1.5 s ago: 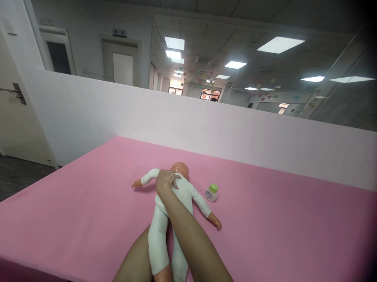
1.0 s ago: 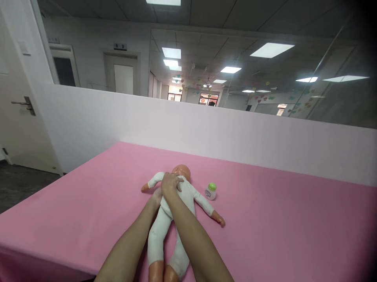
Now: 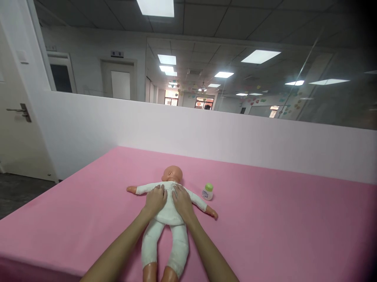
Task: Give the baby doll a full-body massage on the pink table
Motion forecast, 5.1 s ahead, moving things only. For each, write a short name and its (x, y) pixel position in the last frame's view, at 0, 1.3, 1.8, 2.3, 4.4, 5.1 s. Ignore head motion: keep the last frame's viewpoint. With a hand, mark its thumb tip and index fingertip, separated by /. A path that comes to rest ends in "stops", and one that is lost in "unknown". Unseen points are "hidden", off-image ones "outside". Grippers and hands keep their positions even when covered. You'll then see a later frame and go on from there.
left hand: (164, 190)/(164, 190) (171, 181)/(168, 175) (167, 184)/(165, 179) (171, 188)/(169, 192) (169, 186)/(180, 181) (167, 186)/(168, 187)

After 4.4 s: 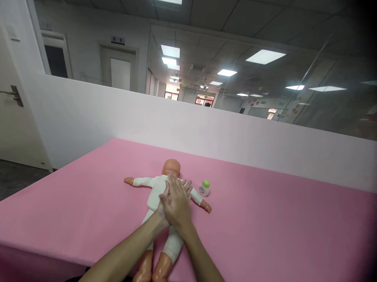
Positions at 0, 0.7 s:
left hand: (168, 181)/(179, 176) (164, 180)/(166, 181)
right hand: (157, 194)/(167, 175) (176, 180)/(172, 182)

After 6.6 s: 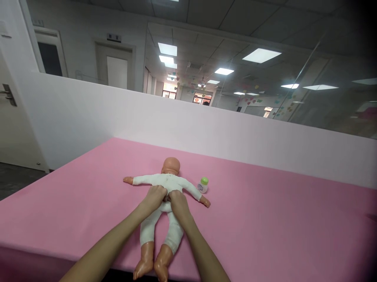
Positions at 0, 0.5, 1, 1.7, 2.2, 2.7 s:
left hand: (164, 195)/(163, 201) (165, 205)/(162, 209) (165, 185)/(165, 188) (164, 179)/(165, 183) (166, 181)/(168, 186) (165, 188)/(166, 192)
right hand: (171, 197)/(168, 204) (170, 207)/(168, 213) (175, 186)/(172, 189) (175, 180)/(172, 185) (171, 185)/(169, 190) (173, 191)/(171, 196)

